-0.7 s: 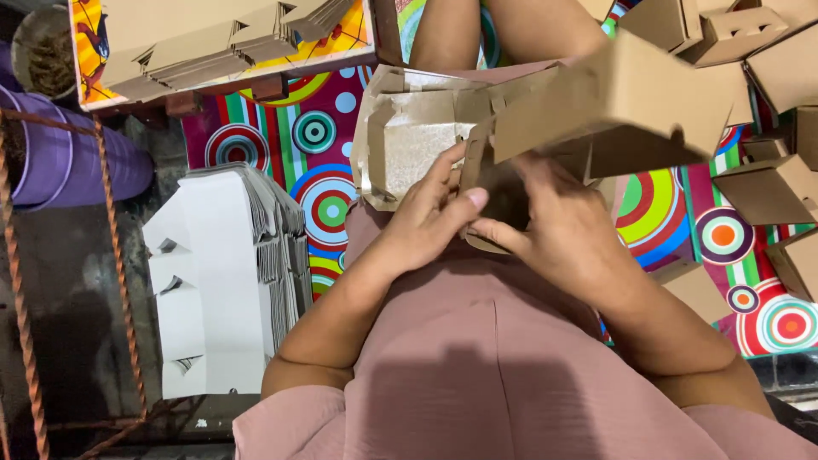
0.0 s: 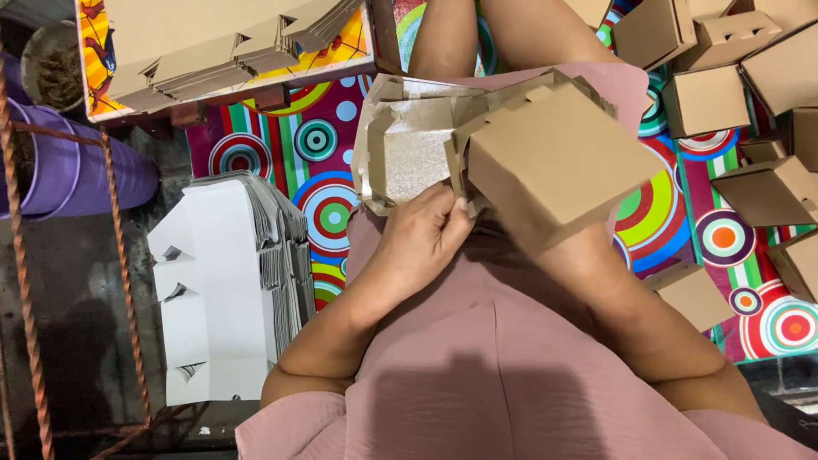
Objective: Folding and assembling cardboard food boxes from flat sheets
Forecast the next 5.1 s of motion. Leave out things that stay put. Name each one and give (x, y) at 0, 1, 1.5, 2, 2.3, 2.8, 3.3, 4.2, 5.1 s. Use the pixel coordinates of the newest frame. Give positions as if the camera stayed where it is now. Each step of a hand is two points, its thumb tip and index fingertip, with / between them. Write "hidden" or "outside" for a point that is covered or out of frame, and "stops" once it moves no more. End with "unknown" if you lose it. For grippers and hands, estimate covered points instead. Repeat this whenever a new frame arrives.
brown cardboard clamshell food box: (550, 160) (560, 179) (553, 174) (568, 140) (567, 185) (532, 156) (520, 118) (494, 140) (549, 155)
left hand: (462, 202)/(452, 227) (458, 214)/(450, 231) (447, 223)/(435, 250) (517, 196)/(486, 186) (485, 202)/(477, 211) (506, 241)/(485, 247) (413, 191)/(396, 219) (451, 238)/(441, 254) (457, 191)/(444, 195)
right hand: (458, 220)/(472, 199) (458, 213)/(477, 182) (509, 186)/(540, 156) (504, 192)/(510, 187) (505, 188)/(541, 191) (582, 156)/(525, 145) (477, 243)/(494, 251) (490, 196)/(497, 193) (464, 186)/(490, 190)

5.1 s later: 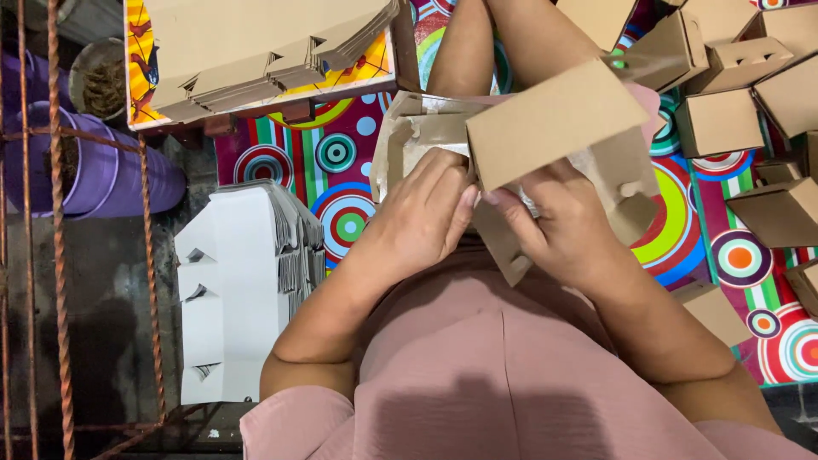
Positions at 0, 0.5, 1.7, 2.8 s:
brown cardboard clamshell food box: (562, 160) (532, 160) (537, 161) (513, 152)
left hand: (474, 191)/(462, 196) (464, 204)/(443, 211) (469, 209)/(457, 217) (444, 222)/(447, 209)
right hand: (481, 189)/(505, 193) (508, 167)/(525, 171) (477, 203)/(500, 207) (508, 200)/(514, 198)

